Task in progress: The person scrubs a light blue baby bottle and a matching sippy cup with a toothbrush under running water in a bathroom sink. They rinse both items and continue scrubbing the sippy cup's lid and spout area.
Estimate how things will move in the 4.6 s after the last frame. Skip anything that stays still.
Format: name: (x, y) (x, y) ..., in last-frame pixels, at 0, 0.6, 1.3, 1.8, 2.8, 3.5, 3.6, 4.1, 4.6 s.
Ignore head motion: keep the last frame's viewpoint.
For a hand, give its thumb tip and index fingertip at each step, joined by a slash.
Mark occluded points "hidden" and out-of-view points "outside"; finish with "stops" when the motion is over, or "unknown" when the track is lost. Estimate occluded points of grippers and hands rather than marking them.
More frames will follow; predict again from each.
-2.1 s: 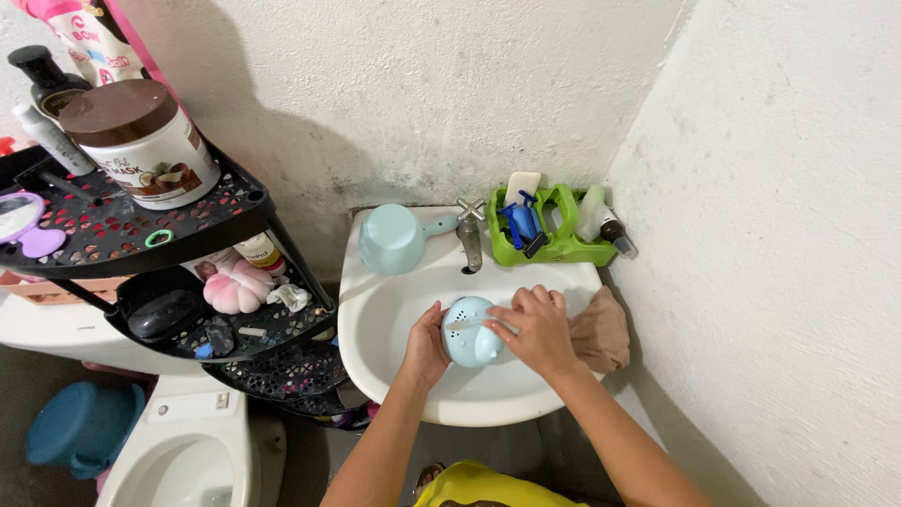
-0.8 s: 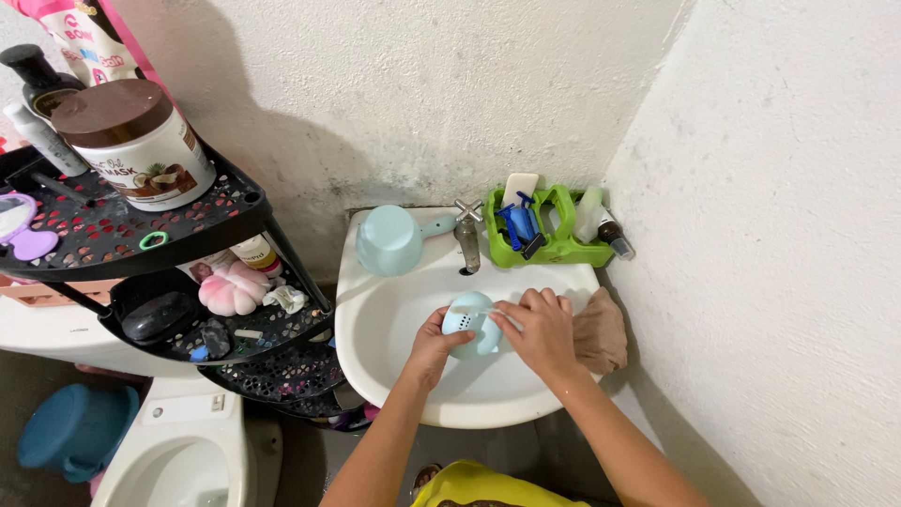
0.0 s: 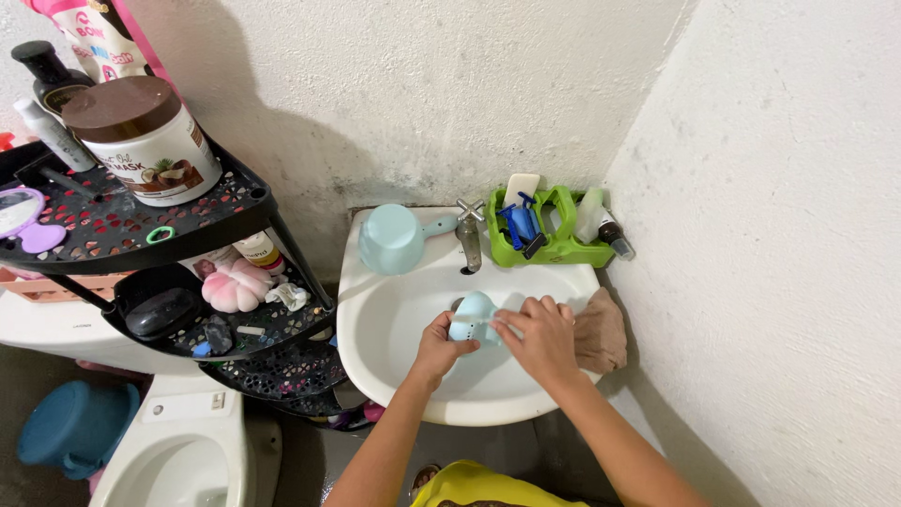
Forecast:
white toothbrush: (497, 321) (520, 300) (518, 300) (494, 322) (517, 302) (520, 299) (524, 297) (491, 330) (532, 299)
right hand: (496, 328)/(500, 318) (513, 306)/(518, 300) (514, 307)/(516, 304) (491, 331)/(494, 321) (516, 308)/(518, 302) (518, 308)/(520, 303) (521, 303)/(524, 298) (488, 338)/(493, 323) (533, 309)/(536, 302)

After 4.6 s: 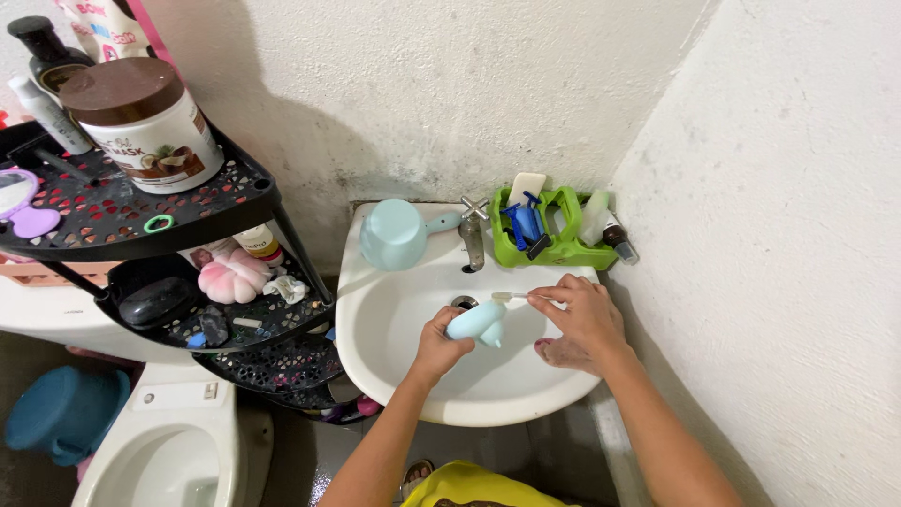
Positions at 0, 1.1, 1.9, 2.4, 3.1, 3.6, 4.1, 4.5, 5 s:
white toothbrush: (534, 297) (512, 305) (506, 296) (506, 300) (503, 311) (506, 307) (512, 300) (500, 307) (509, 306)
left hand: (471, 343)/(471, 324) (470, 345)/(472, 326) (478, 345)/(477, 322) (478, 342)/(474, 321) (471, 331)/(464, 314) (468, 329)/(464, 312) (470, 318)/(462, 309) (477, 334)/(467, 313) (480, 326)/(469, 324)
right hand: (534, 307)/(538, 300) (509, 309)/(513, 303) (504, 304)/(509, 296) (504, 307)/(509, 298) (498, 320)/(502, 307) (504, 312)/(507, 303) (508, 305)/(512, 302) (496, 317)/(501, 309) (506, 314)/(509, 305)

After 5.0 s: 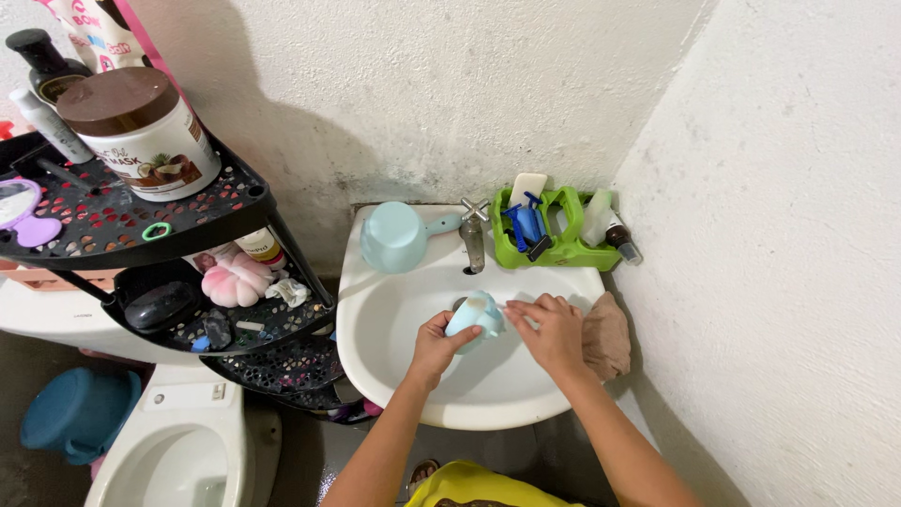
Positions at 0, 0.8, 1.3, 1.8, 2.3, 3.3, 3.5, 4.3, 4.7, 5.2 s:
white toothbrush: (510, 308) (503, 320) (513, 306) (505, 307) (494, 327) (491, 321) (506, 306) (507, 308) (525, 297) (514, 300)
right hand: (507, 317)/(510, 308) (502, 326)/(504, 314) (514, 310)/(516, 306) (504, 314)/(509, 307) (487, 336)/(496, 324) (481, 325)/(495, 315) (497, 312)/(511, 308) (499, 313)/(513, 309) (516, 298)/(528, 303) (506, 303)/(517, 302)

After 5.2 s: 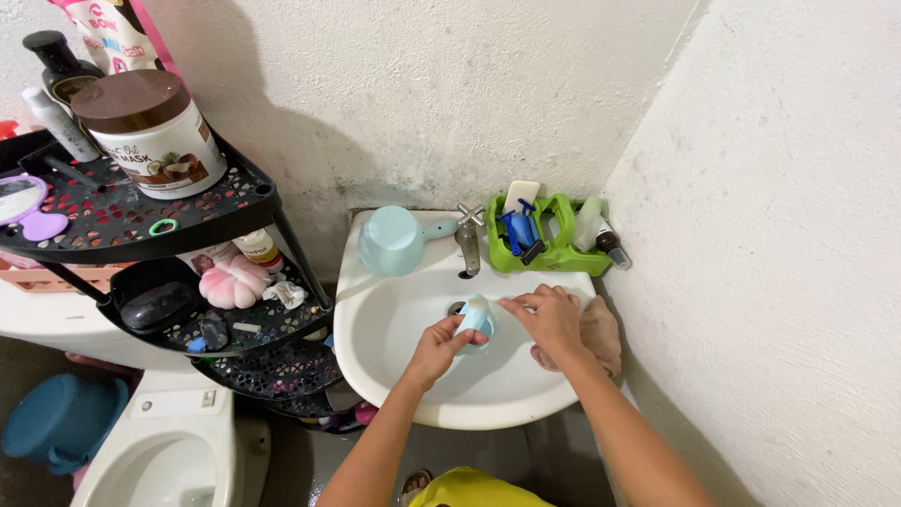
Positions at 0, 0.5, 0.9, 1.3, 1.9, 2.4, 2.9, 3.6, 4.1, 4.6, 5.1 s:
white toothbrush: (511, 304) (503, 311) (500, 319) (525, 299) (494, 320) (517, 301) (501, 310) (496, 311) (523, 301) (485, 319) (508, 299)
left hand: (472, 331)/(479, 325) (471, 320)/(471, 311) (468, 328)/(466, 323) (468, 322)/(463, 319) (477, 328)/(469, 322) (467, 322)/(460, 323) (472, 328)/(472, 317) (475, 331)/(468, 319) (466, 332)/(459, 323) (468, 331)/(460, 313) (472, 341)/(465, 317)
right hand: (503, 308)/(514, 307) (496, 312)/(509, 312) (491, 321)/(506, 320) (519, 299)/(532, 302) (483, 325)/(501, 324) (511, 300)/(523, 311) (492, 314)/(507, 313) (490, 315)/(503, 310) (517, 301)/(527, 310) (481, 329)/(488, 316) (500, 303)/(508, 297)

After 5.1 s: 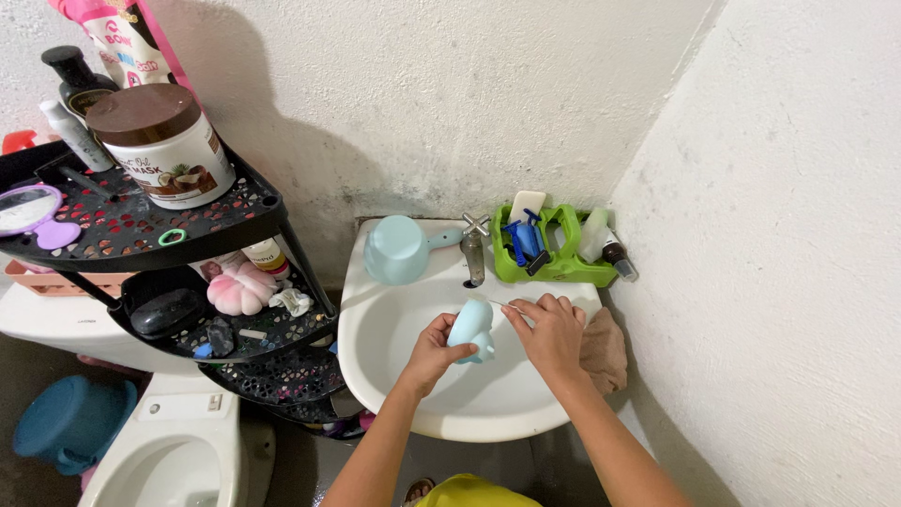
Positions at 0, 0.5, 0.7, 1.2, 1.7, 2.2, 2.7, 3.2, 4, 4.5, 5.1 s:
light blue perforated cup lid: (472, 330) (469, 323) (464, 322) (467, 328) (462, 344) (466, 347) (466, 349) (468, 348) (471, 335) (477, 319) (473, 326)
white toothbrush: (512, 307) (494, 328) (516, 317) (505, 317) (508, 315) (493, 331) (510, 315) (493, 332) (508, 316) stops
left hand: (477, 349)/(469, 325) (467, 347)/(461, 312) (459, 343)/(450, 307) (443, 320)/(460, 308) (458, 320)/(469, 319) (470, 320)/(480, 320) (467, 322)/(480, 321) (468, 321)/(479, 321) (462, 306)/(471, 309) (459, 312)/(465, 306) (454, 311)/(458, 312)
right hand: (504, 312)/(513, 306) (490, 336)/(497, 325) (512, 320)/(517, 316) (500, 325)/(505, 312) (504, 321)/(510, 305) (491, 335)/(497, 317) (508, 323)/(513, 307) (491, 338)/(497, 320) (503, 325)/(510, 313) (496, 330)/(505, 319) (503, 327)/(509, 318)

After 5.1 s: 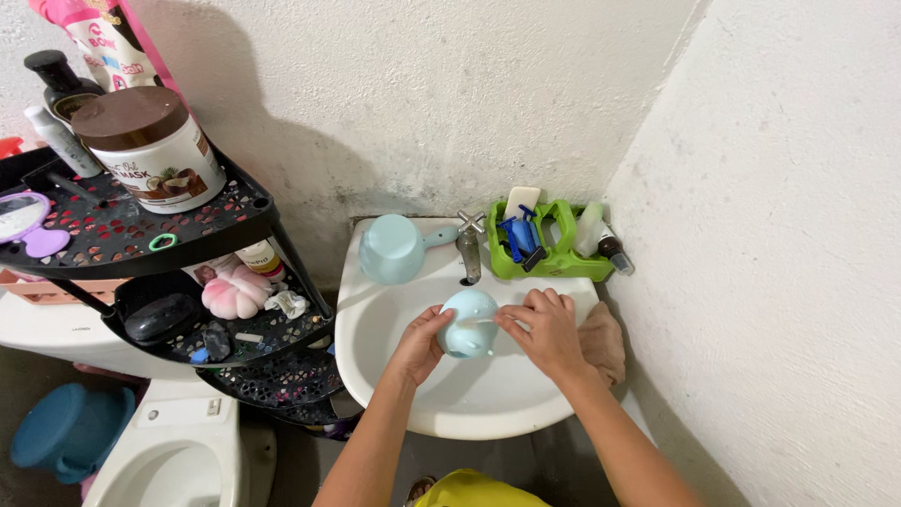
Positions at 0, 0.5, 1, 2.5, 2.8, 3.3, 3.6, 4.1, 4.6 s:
white toothbrush: (500, 318) (513, 313) (495, 330) (523, 311) (499, 315) (512, 310) stops
left hand: (449, 310)/(452, 310) (443, 327)/(440, 311) (451, 342)/(452, 313) (435, 352)/(442, 312) (444, 352)/(451, 312) (441, 352)/(441, 315) (447, 351)/(450, 316) (445, 350)/(446, 318) (439, 348)/(446, 326)
right hand: (497, 324)/(503, 316) (511, 321)/(521, 317) (490, 338)/(502, 327) (517, 316)/(524, 317) (493, 321)/(505, 315) (510, 313)/(512, 318) (499, 316)/(503, 317) (499, 317)/(504, 320) (504, 315)/(510, 319)

